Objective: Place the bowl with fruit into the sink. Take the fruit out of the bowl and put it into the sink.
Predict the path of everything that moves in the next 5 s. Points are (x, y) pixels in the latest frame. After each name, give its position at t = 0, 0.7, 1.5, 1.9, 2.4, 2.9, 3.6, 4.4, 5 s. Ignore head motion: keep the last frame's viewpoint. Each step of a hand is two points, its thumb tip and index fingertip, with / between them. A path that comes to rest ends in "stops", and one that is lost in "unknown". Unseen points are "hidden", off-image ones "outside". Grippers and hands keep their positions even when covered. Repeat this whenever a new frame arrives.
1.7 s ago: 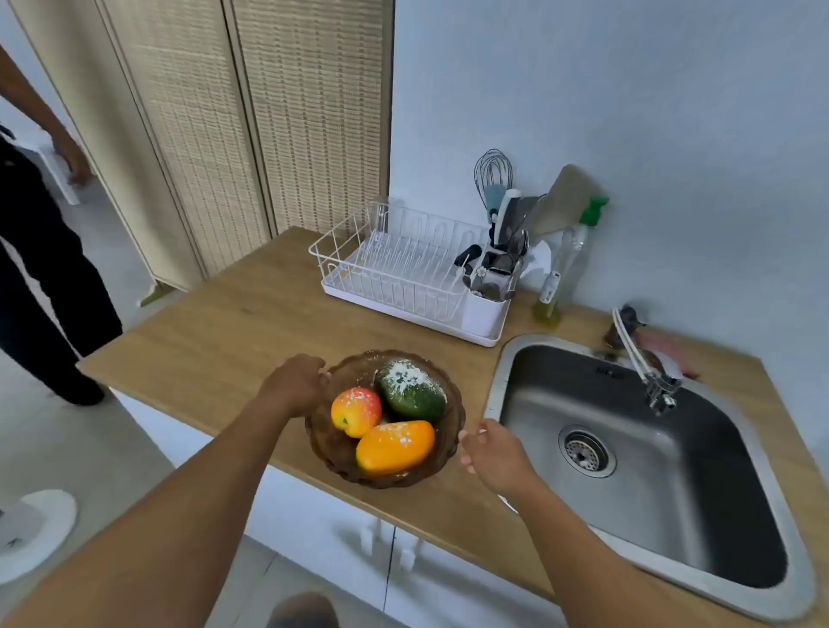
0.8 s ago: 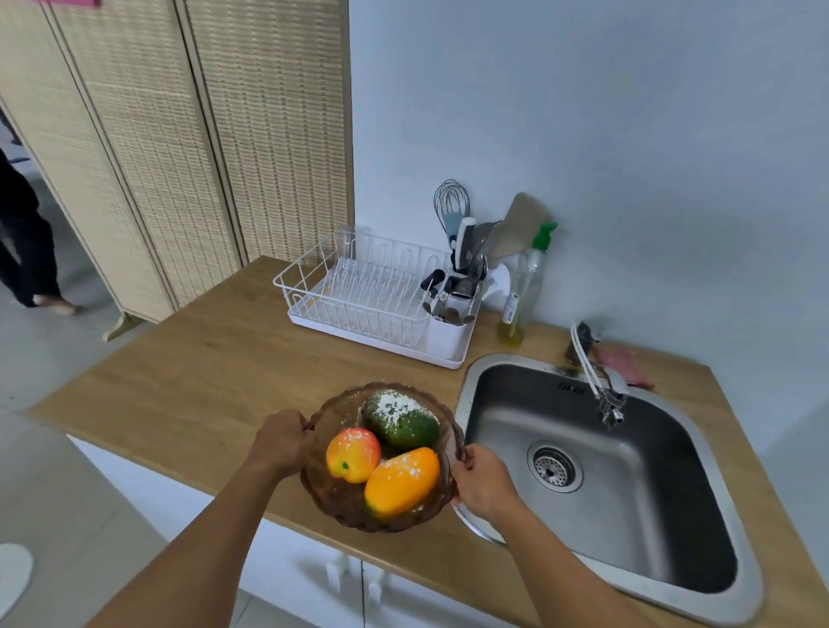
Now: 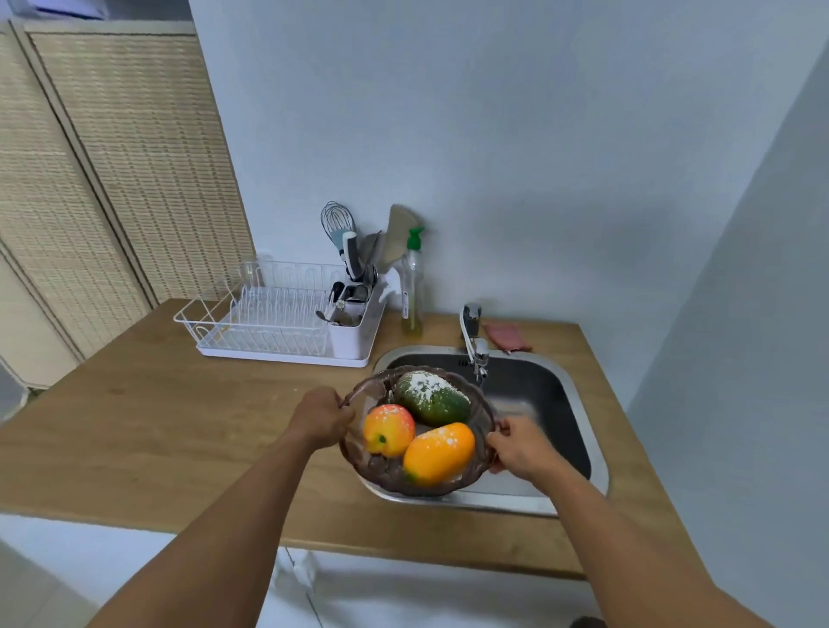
brown scalloped glass bowl: (418, 431) (448, 441) (463, 444) (467, 459) stops
red-yellow apple: (387, 430) (431, 427) (440, 419) (446, 435) stops
orange-yellow mango: (439, 454) (470, 455) (472, 442) (476, 458) stops
green avocado with white specks: (433, 398) (463, 414) (474, 417) (477, 431) (481, 436) (478, 433) (475, 436) (521, 413) (524, 429)
left hand: (350, 410)/(341, 423) (389, 416)/(384, 425) (413, 415)/(410, 418) (416, 434)/(414, 433) (420, 435)/(422, 433) (421, 439)/(422, 427) (420, 444)/(421, 431) (417, 437)/(417, 425) (415, 439)/(416, 428)
right hand: (494, 440)/(485, 451) (513, 455)/(510, 459) (516, 460)/(513, 456) (519, 473)/(518, 471) (523, 461)/(536, 461) (482, 451)/(502, 431) (472, 453)/(496, 429) (510, 420)/(537, 418) (518, 436)/(551, 429)

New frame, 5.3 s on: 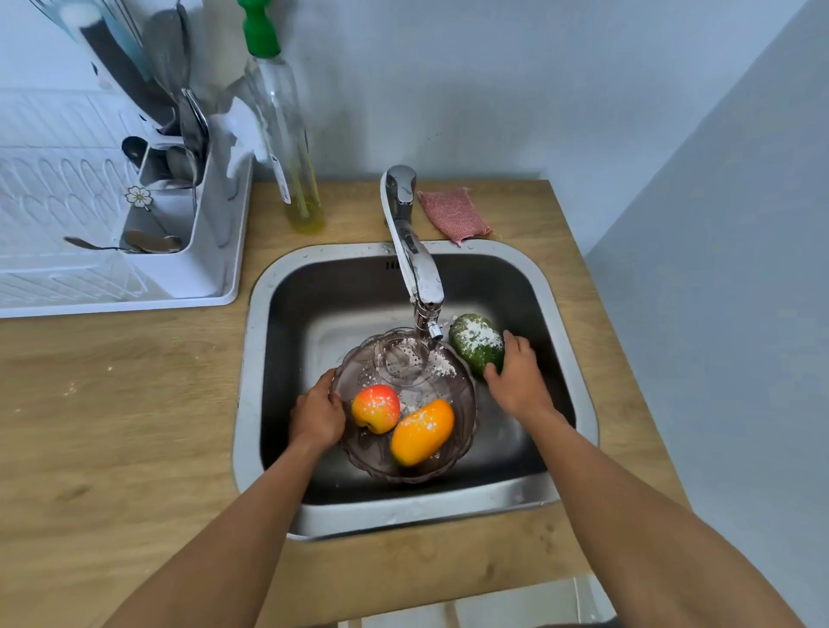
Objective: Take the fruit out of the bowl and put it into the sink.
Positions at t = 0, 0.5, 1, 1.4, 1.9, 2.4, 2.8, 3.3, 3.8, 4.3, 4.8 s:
red-yellow apple: (376, 408) (376, 408) (376, 408) (376, 408) (376, 408) (376, 408) (378, 401) (380, 403) (342, 346) (325, 342) (323, 353)
orange-yellow mango: (422, 431) (415, 440) (430, 395) (485, 409) (492, 434) (499, 425) stops
left hand: (333, 393)/(333, 369) (332, 391)/(335, 366) (331, 391)/(334, 365) (329, 387)/(333, 360) (324, 387)/(327, 360) (355, 385)/(340, 360) (395, 427)/(373, 371) (393, 425)/(370, 375) (361, 366)/(326, 325) (342, 357)/(301, 314) (330, 366)/(297, 330)
right hand: (490, 365)/(509, 332) (438, 457)/(421, 402) (449, 412)/(440, 359) (511, 425)/(480, 376) (528, 424)/(489, 395) (482, 404)/(491, 398) (466, 420)/(484, 426) (456, 425)/(481, 424) (466, 421)/(486, 414) (473, 420)/(485, 416) (476, 416)/(483, 420)

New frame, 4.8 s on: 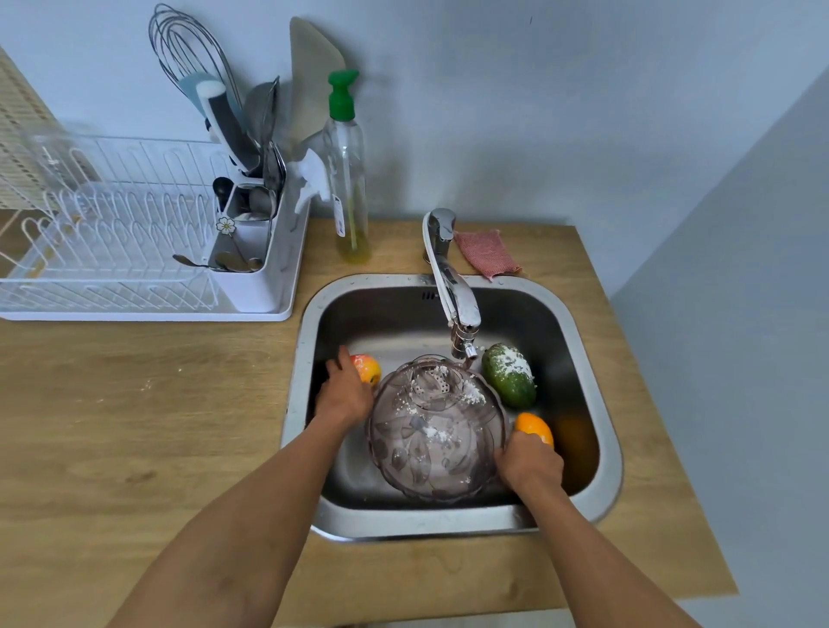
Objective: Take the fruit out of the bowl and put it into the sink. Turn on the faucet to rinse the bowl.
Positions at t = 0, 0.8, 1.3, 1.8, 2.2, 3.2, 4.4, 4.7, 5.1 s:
brown scalloped glass bowl: (437, 429) (438, 400) (441, 396) (439, 396) (444, 401) (432, 409) (473, 420) (452, 390) (422, 371)
left hand: (368, 384)/(340, 348) (380, 413)/(373, 399) (373, 386)/(378, 373) (371, 379)/(372, 361) (378, 382)/(378, 362) (379, 372)/(384, 364) (399, 382)/(413, 381) (387, 370)/(397, 360) (367, 364)/(362, 335)
right hand: (503, 442)/(509, 447) (507, 424)/(511, 432) (522, 279)/(512, 289) (457, 234)/(447, 236) (465, 218)/(458, 220) (463, 409)/(467, 372) (427, 366)/(431, 358) (404, 417)/(399, 448) (452, 431)/(450, 430)

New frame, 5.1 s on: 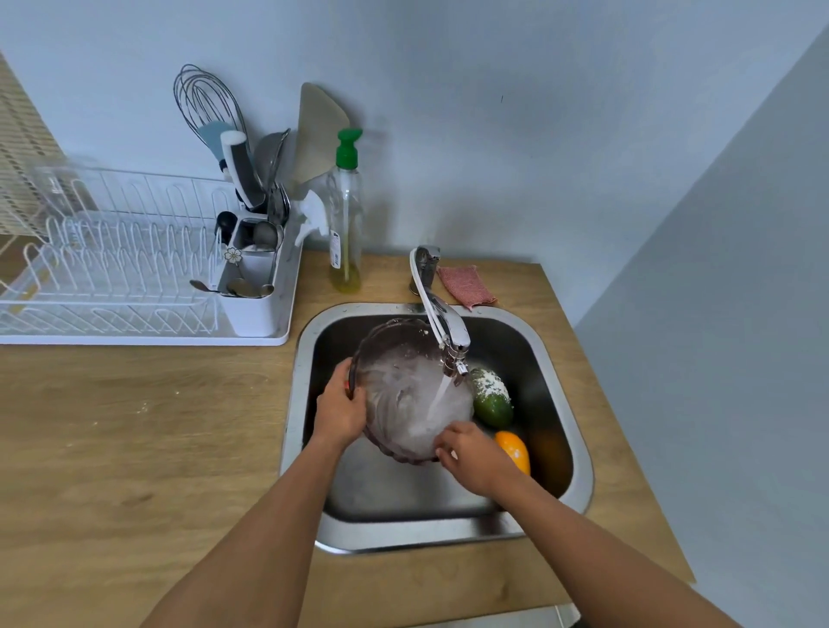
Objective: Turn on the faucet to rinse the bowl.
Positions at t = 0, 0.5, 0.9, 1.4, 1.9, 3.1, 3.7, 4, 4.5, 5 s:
brown scalloped glass bowl: (412, 391) (416, 392) (411, 420) (432, 442) (431, 433) (417, 389) (442, 424) (443, 427) (419, 412) (416, 405)
left hand: (363, 384)/(357, 357) (376, 363)/(367, 337) (355, 383)/(363, 389) (365, 442)/(373, 453) (375, 442)/(382, 426) (378, 391)/(367, 351) (382, 402)/(394, 403) (369, 393)/(399, 415) (368, 386)/(369, 376) (360, 384)/(361, 361)
right hand: (440, 447)/(437, 447) (433, 411)/(422, 417) (452, 407)/(459, 418) (496, 431)/(484, 429) (490, 432)/(489, 416) (402, 446)/(401, 458) (432, 392)/(445, 384) (383, 427)/(375, 405) (462, 442)/(468, 453) (469, 437)/(465, 436)

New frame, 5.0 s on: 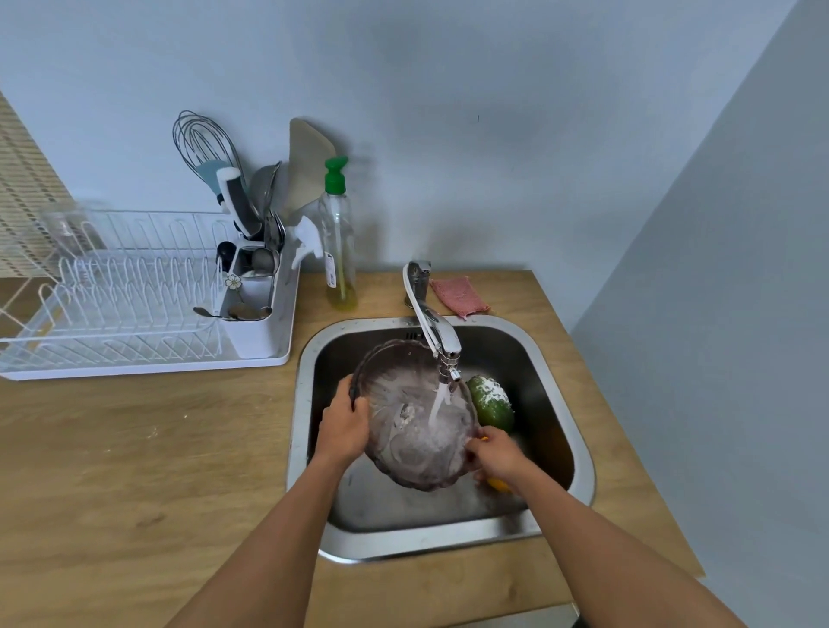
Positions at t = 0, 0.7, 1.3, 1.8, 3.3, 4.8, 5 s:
brown scalloped glass bowl: (416, 414) (471, 414) (432, 417) (433, 448) (418, 425) (366, 393) (357, 404)
left hand: (360, 397)/(361, 375) (416, 440)/(420, 436) (377, 406)/(377, 385) (369, 411)/(375, 397) (353, 389)/(356, 377) (319, 372)/(314, 335) (293, 393)/(302, 348)
right hand: (471, 444)/(467, 443) (533, 386)/(538, 389) (493, 426)/(504, 394) (424, 398)/(434, 393) (415, 499)/(401, 483) (385, 454)/(379, 454) (415, 459)/(404, 451)

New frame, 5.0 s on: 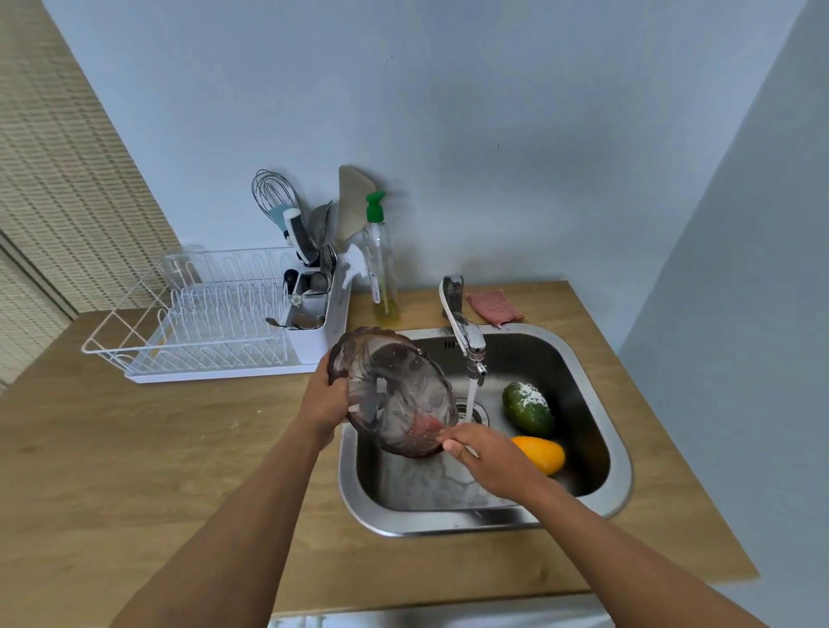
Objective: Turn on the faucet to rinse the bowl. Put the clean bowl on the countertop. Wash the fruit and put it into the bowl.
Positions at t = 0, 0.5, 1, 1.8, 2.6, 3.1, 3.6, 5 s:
brown scalloped glass bowl: (392, 392) (398, 398) (400, 387) (369, 374) (234, 463) (226, 472) stops
red-yellow apple: (425, 433) (425, 433) (425, 433) (425, 433) (425, 433) (425, 433) (425, 433) (447, 429)
left hand: (341, 385)/(348, 349) (340, 395)/(342, 365) (381, 342)/(381, 314) (303, 351)/(308, 327) (143, 483)/(149, 476) (144, 489)/(126, 494) (382, 423)/(379, 427) (460, 433)/(435, 420)
right hand: (445, 444)/(438, 439) (455, 435)/(449, 439) (410, 451)/(403, 446) (429, 409)/(425, 416) (306, 447)/(310, 459) (322, 443)/(316, 456) (446, 437)/(450, 456) (497, 434)/(499, 451)

